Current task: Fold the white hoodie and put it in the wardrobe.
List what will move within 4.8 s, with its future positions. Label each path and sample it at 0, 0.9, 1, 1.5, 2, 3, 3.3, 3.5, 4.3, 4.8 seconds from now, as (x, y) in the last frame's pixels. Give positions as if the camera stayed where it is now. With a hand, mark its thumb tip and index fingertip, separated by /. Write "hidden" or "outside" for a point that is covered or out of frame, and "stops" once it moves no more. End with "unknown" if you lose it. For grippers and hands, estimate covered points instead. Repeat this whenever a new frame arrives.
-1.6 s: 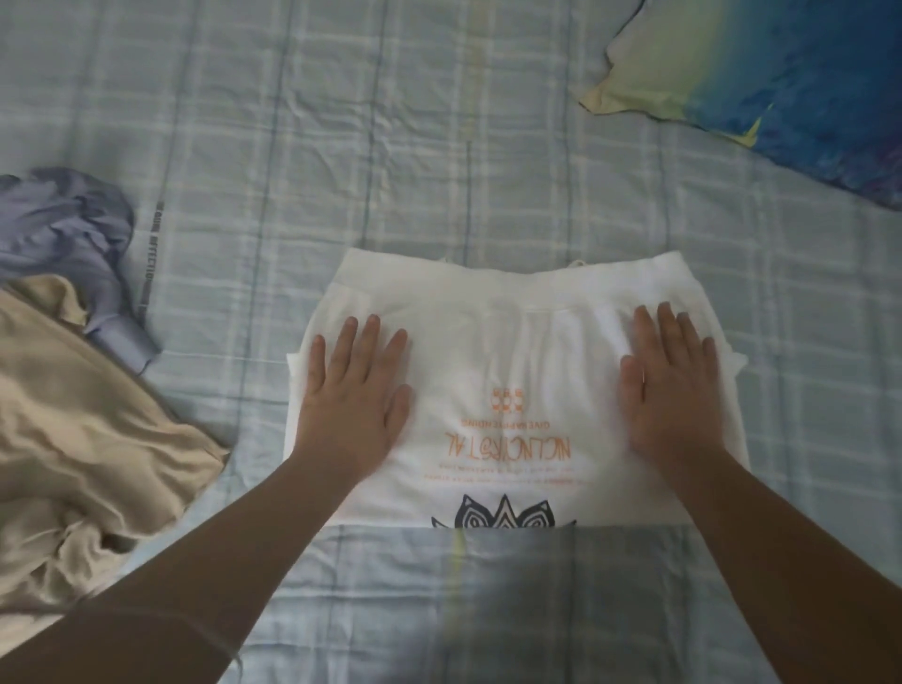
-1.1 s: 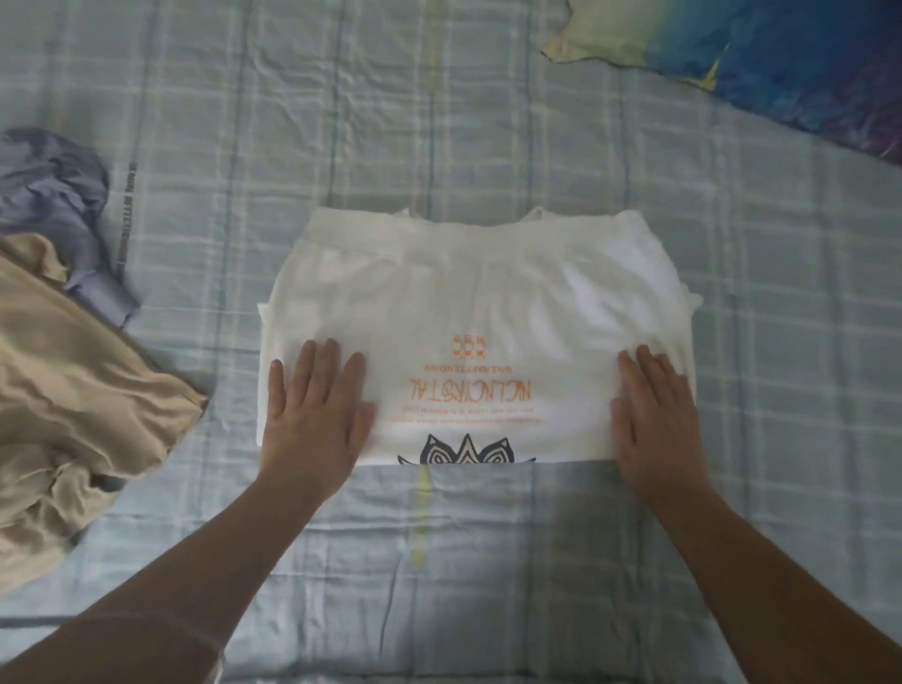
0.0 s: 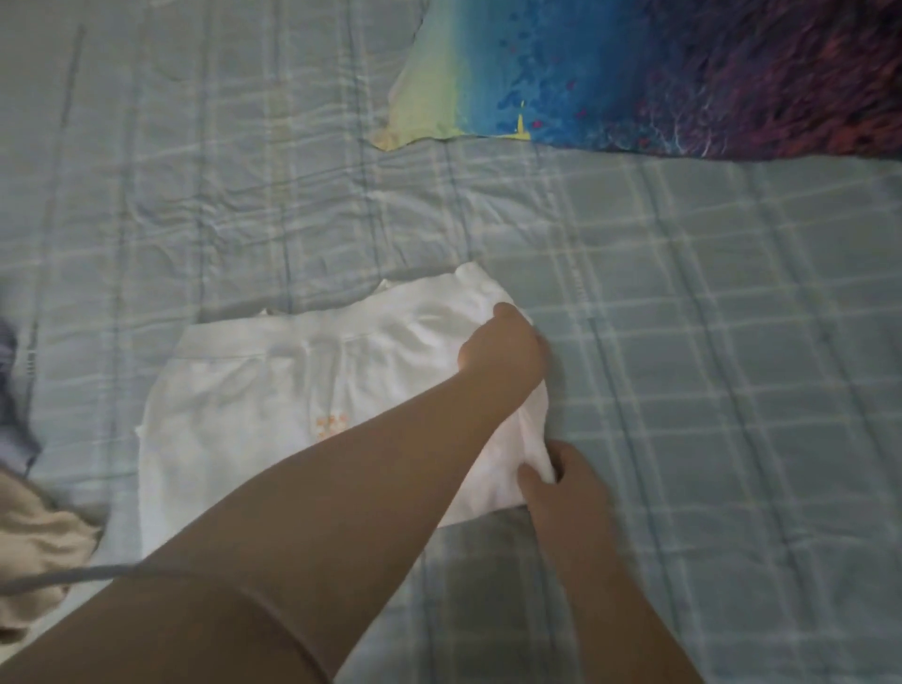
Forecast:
white hoodie with mandala print: (338, 409) (219, 449) (217, 448) (225, 442) (226, 444) (217, 488) (219, 534) (154, 525) (218, 442) (251, 439)
left hand: (529, 330)/(509, 325) (115, 416)/(130, 407) (128, 421)/(129, 407) (154, 539)/(130, 498) (150, 548)/(108, 513) (164, 610)/(182, 527) (163, 662)/(203, 571) (65, 610)/(162, 544) (134, 415)/(146, 431) (135, 401)/(162, 446)
right hand: (524, 467)/(526, 452) (88, 578)/(120, 492) (77, 575)/(122, 495) (272, 570)/(239, 478) (326, 569)/(274, 496) (318, 589)/(281, 518) (306, 645)/(274, 561) (244, 577)/(221, 548) (258, 419)/(287, 414) (320, 385)/(348, 405)

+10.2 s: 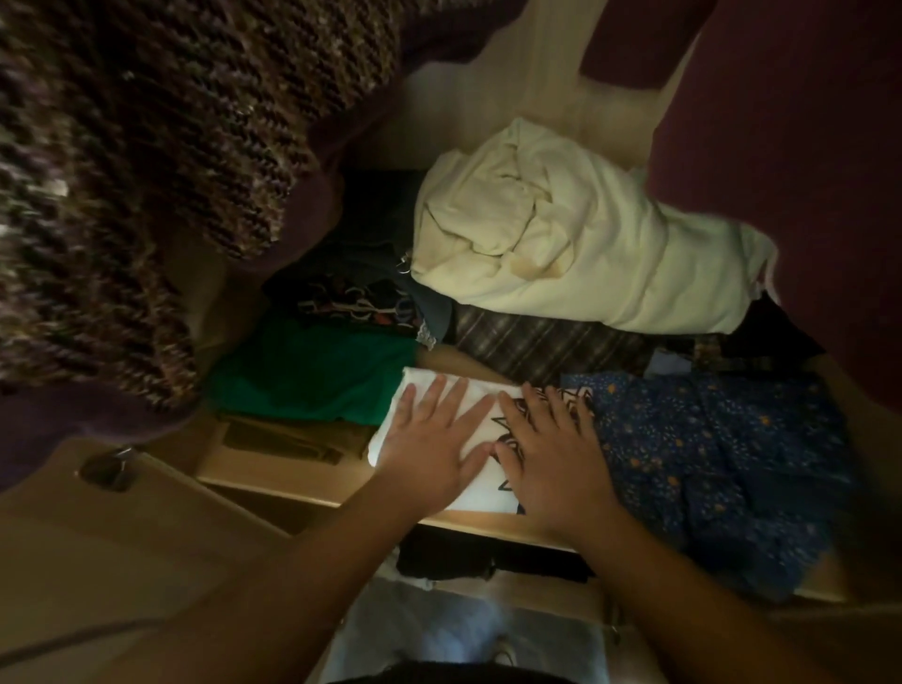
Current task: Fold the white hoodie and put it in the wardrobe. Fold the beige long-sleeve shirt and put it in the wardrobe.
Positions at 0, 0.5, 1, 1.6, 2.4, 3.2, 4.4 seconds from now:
left hand: (488, 441)/(485, 392) (487, 434)/(488, 384) outside unknown
right hand: (498, 444)/(506, 401) (512, 437)/(516, 390) outside unknown

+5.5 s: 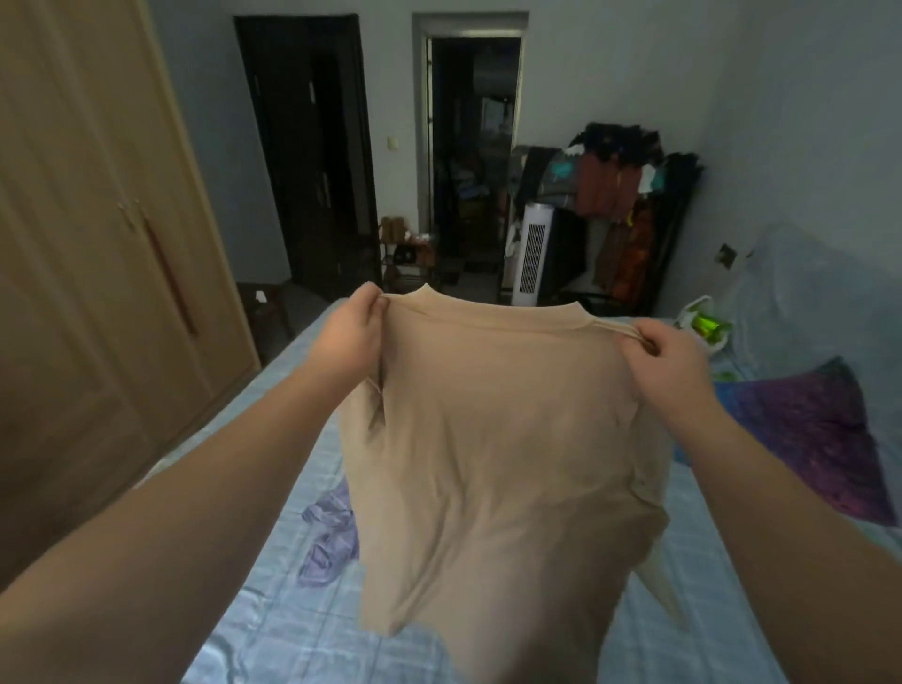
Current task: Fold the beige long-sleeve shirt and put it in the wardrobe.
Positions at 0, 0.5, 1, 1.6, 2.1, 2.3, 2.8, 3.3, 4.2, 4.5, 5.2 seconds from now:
beige long-sleeve shirt: (507, 472) (592, 564) (672, 611) (607, 598) (574, 580) (575, 576) (580, 603) (580, 603) (580, 603) (580, 603) (589, 596)
left hand: (381, 298)/(386, 314) (441, 352)/(450, 355) (524, 395)/(525, 393) (531, 469)/(530, 474) (523, 477)/(518, 479) (524, 478)/(517, 467) (558, 511)/(547, 490) (571, 580)/(562, 555) outside/(567, 669) outside/(550, 654) (449, 633)/(450, 634)
right hand: (626, 335)/(623, 350) (825, 413)/(834, 446) (872, 446)/(873, 460) (651, 478)/(652, 482) (616, 483)/(619, 487) (615, 487)/(616, 480) (585, 513)/(586, 493) (593, 581)/(592, 557) outside/(622, 670) outside/(615, 664) (481, 614)/(478, 588)

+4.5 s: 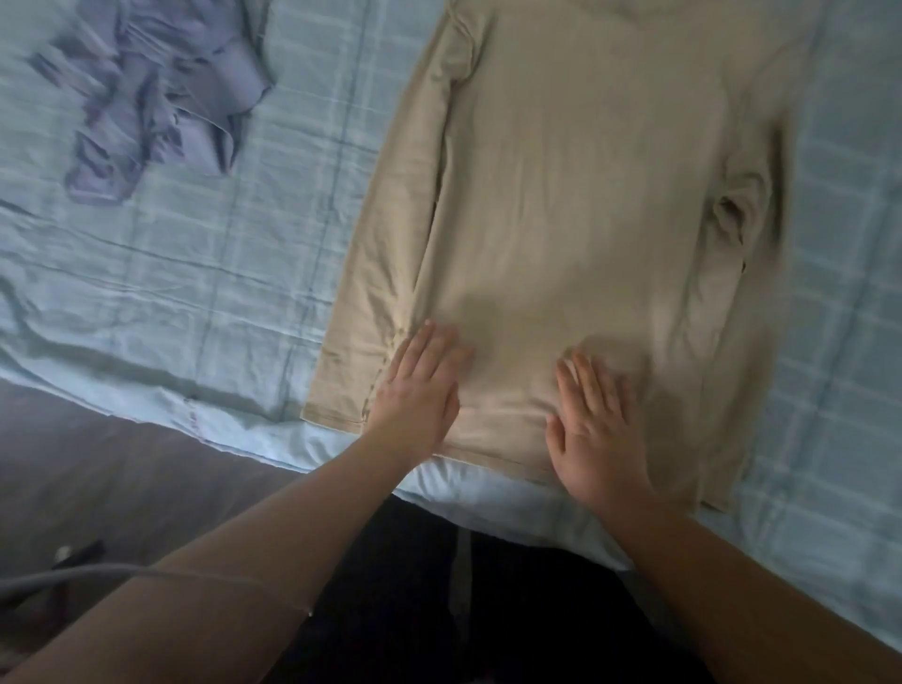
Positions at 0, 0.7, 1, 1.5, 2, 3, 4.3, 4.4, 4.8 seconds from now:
beige long-sleeve shirt: (571, 240) (573, 255) (531, 238) (535, 216) (496, 193) (590, 229) (528, 258) (526, 252) (529, 237)
left hand: (449, 385)/(462, 345) (290, 312)/(287, 316) (107, 168)/(110, 172) (121, 177)/(118, 180) (56, 168)/(71, 180) (386, 96)/(414, 58) (717, 277)/(740, 230) (725, 310)/(751, 263) (741, 390)/(761, 355)
right hand: (557, 413)/(567, 363) (351, 287)/(355, 241) (231, 194)/(250, 148) (233, 189)/(253, 137) (193, 170)/(218, 124) (437, 65)/(422, 80) (776, 349)/(793, 329) (770, 382)/(779, 368) (754, 457)/(753, 465)

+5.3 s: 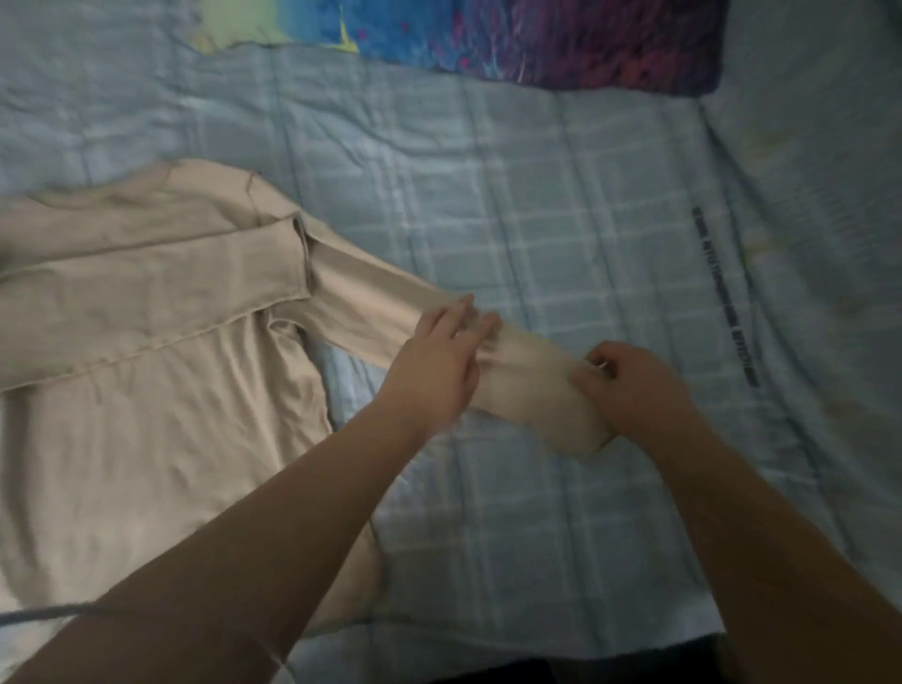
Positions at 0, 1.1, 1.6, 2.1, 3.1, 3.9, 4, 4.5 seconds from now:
beige long-sleeve shirt: (176, 388) (160, 373) (174, 377) (170, 378) (280, 365) (283, 391) stops
left hand: (466, 359)/(485, 318) (474, 242)/(473, 245) (489, 261)/(494, 249) (526, 234)/(559, 267) outside (56, 323)/(47, 278) (67, 324)/(57, 281) (52, 363)/(51, 319)
right hand: (567, 369)/(584, 379) (629, 291)/(629, 288) (637, 298)/(640, 291) (570, 251)/(568, 243) outside/(4, 282) (193, 283)/(212, 239) (213, 284)/(230, 240) (217, 318)/(234, 274)

